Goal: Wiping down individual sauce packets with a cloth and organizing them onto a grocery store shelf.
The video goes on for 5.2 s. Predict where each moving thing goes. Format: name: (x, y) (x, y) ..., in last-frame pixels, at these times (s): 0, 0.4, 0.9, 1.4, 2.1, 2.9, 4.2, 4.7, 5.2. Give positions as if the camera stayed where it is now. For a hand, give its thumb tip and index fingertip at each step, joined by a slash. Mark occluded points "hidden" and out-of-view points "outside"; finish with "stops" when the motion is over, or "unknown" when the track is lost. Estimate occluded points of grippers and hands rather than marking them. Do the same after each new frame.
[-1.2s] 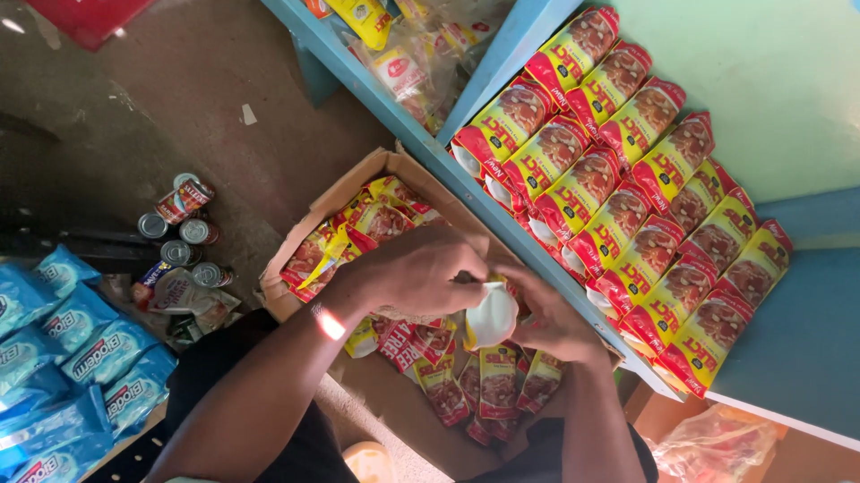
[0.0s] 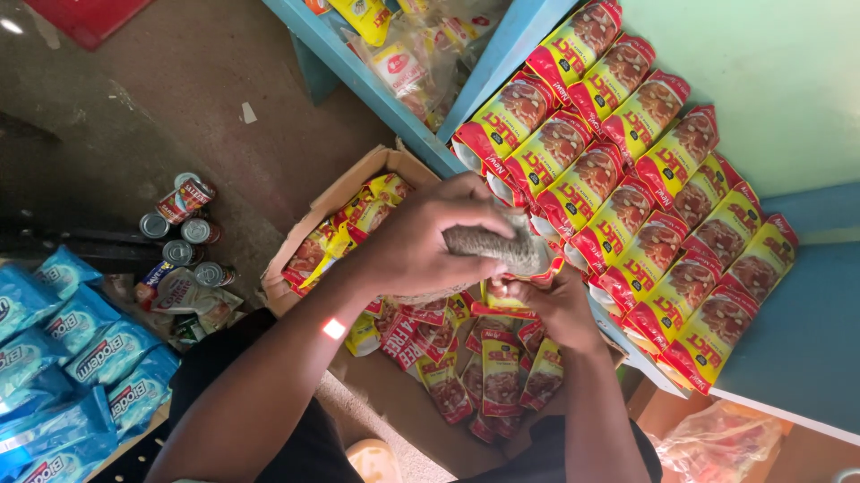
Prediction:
red and yellow sauce packet: (517, 288) (502, 272) (499, 273) (505, 276) (505, 277) (517, 273) (558, 260) (547, 252) (554, 247)
grey wiping cloth: (494, 251) (483, 253) (481, 257) (487, 261) (486, 261) (461, 230) (461, 282) (508, 241) (481, 213)
left hand: (494, 267)/(508, 239) (477, 263)/(480, 247) (479, 264)/(485, 253) (491, 275)/(498, 258) (495, 277)/(501, 259) (497, 219)/(499, 183) (448, 277)/(458, 266) (504, 252)/(519, 229) (472, 226)/(481, 207)
right hand: (506, 298)/(503, 278) (496, 291)/(504, 254) (498, 289)/(501, 254) (506, 287)/(505, 253) (508, 287)/(503, 255) (513, 277)/(507, 254) (608, 247)/(579, 233) (608, 248)/(569, 228) (613, 250)/(582, 224)

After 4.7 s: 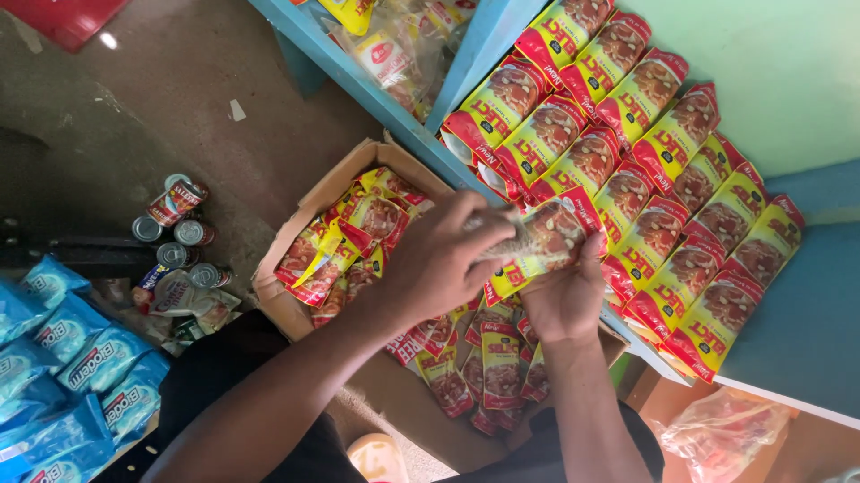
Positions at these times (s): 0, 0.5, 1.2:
red and yellow sauce packet: (542, 244) (549, 238) (575, 237)
grey wiping cloth: (497, 235) (469, 207) (499, 263)
left hand: (493, 246)/(508, 222) (461, 220)/(469, 200) (539, 288)/(520, 258)
right hand: (604, 238)/(563, 218) (609, 240)/(578, 213) (649, 250)/(618, 213)

